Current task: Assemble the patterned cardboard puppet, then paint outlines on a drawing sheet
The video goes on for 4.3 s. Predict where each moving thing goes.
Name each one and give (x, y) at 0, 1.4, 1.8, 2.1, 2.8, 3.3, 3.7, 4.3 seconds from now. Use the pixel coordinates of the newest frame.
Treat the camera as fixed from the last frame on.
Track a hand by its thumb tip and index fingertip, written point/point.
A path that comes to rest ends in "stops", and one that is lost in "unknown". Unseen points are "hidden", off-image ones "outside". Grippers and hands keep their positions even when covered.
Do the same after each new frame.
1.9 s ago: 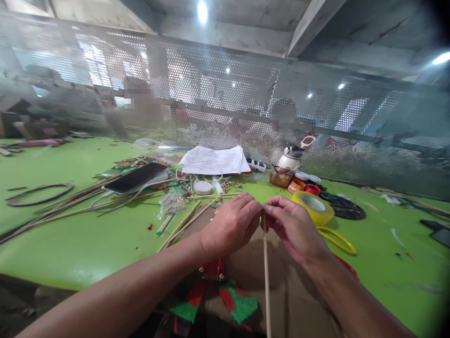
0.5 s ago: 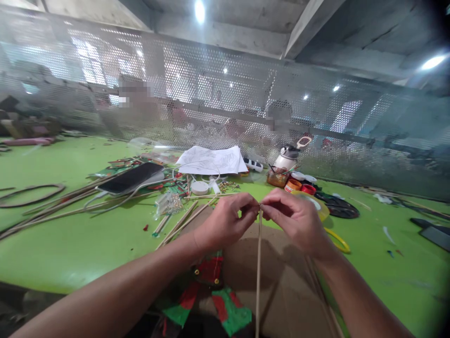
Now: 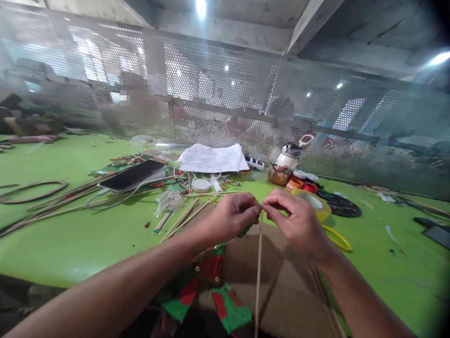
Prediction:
red and green patterned cardboard puppet: (210, 269) (202, 269) (207, 270) (205, 274) (209, 270) (214, 260) (225, 250) (225, 252)
thin wooden stick: (259, 268) (305, 171) (251, 155) (243, 143) (265, 209) (273, 205) (268, 203) (262, 208)
left hand: (260, 210)/(260, 217) (255, 203)/(256, 200) (243, 187)/(245, 192) (239, 179)/(242, 183) (225, 215)/(232, 211) (219, 200)/(219, 199) (200, 197)/(199, 197) (206, 205)/(211, 206)
right hand: (264, 206)/(264, 212) (269, 192)/(268, 190) (250, 203)/(248, 210) (235, 229)/(232, 222) (240, 238)/(242, 245) (241, 232)/(241, 240) (250, 265)/(235, 252) (256, 253)/(256, 246)

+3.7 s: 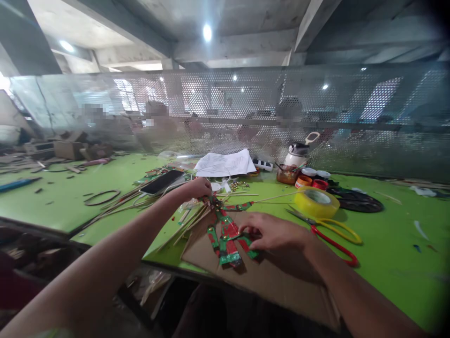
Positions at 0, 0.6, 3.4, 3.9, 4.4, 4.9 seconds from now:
red and green patterned cardboard puppet: (229, 233) (228, 233) (190, 215) stops
red and green patterned cardboard puppet: hidden hidden (247, 244) (237, 230) stops
left hand: (212, 196)/(211, 195) (215, 201)/(220, 202) (262, 223)/(269, 215) (251, 192)/(254, 192) (258, 199)/(257, 201) (257, 194)/(256, 199)
right hand: (252, 247)/(239, 237) (258, 239)/(259, 234) (216, 188)/(217, 192) (255, 200)/(258, 204) (257, 198)/(259, 202) (255, 194)/(258, 198)

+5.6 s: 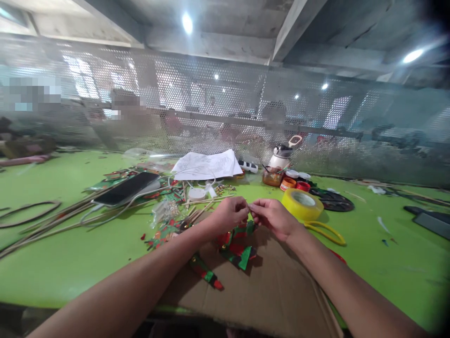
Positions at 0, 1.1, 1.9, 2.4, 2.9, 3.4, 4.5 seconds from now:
left hand: (247, 212)/(248, 215) (246, 207)/(247, 215) (247, 204)/(246, 213) (250, 206)/(247, 215) (249, 210)/(244, 216) (248, 210)/(245, 215) (249, 221)/(247, 222)

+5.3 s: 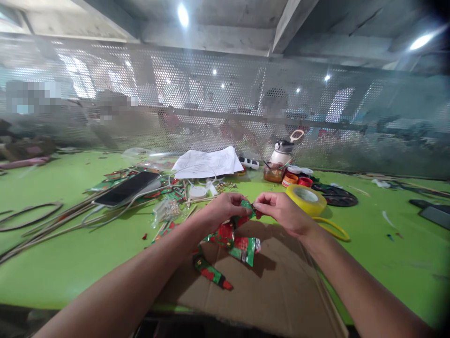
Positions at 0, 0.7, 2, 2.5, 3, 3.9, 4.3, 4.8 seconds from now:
right hand: (252, 205)/(255, 211) (252, 204)/(256, 209) (252, 203)/(255, 208) (254, 200)/(254, 204) (252, 200)/(252, 204) (251, 199)/(251, 202) (252, 199)/(251, 202) (256, 195)/(255, 199)

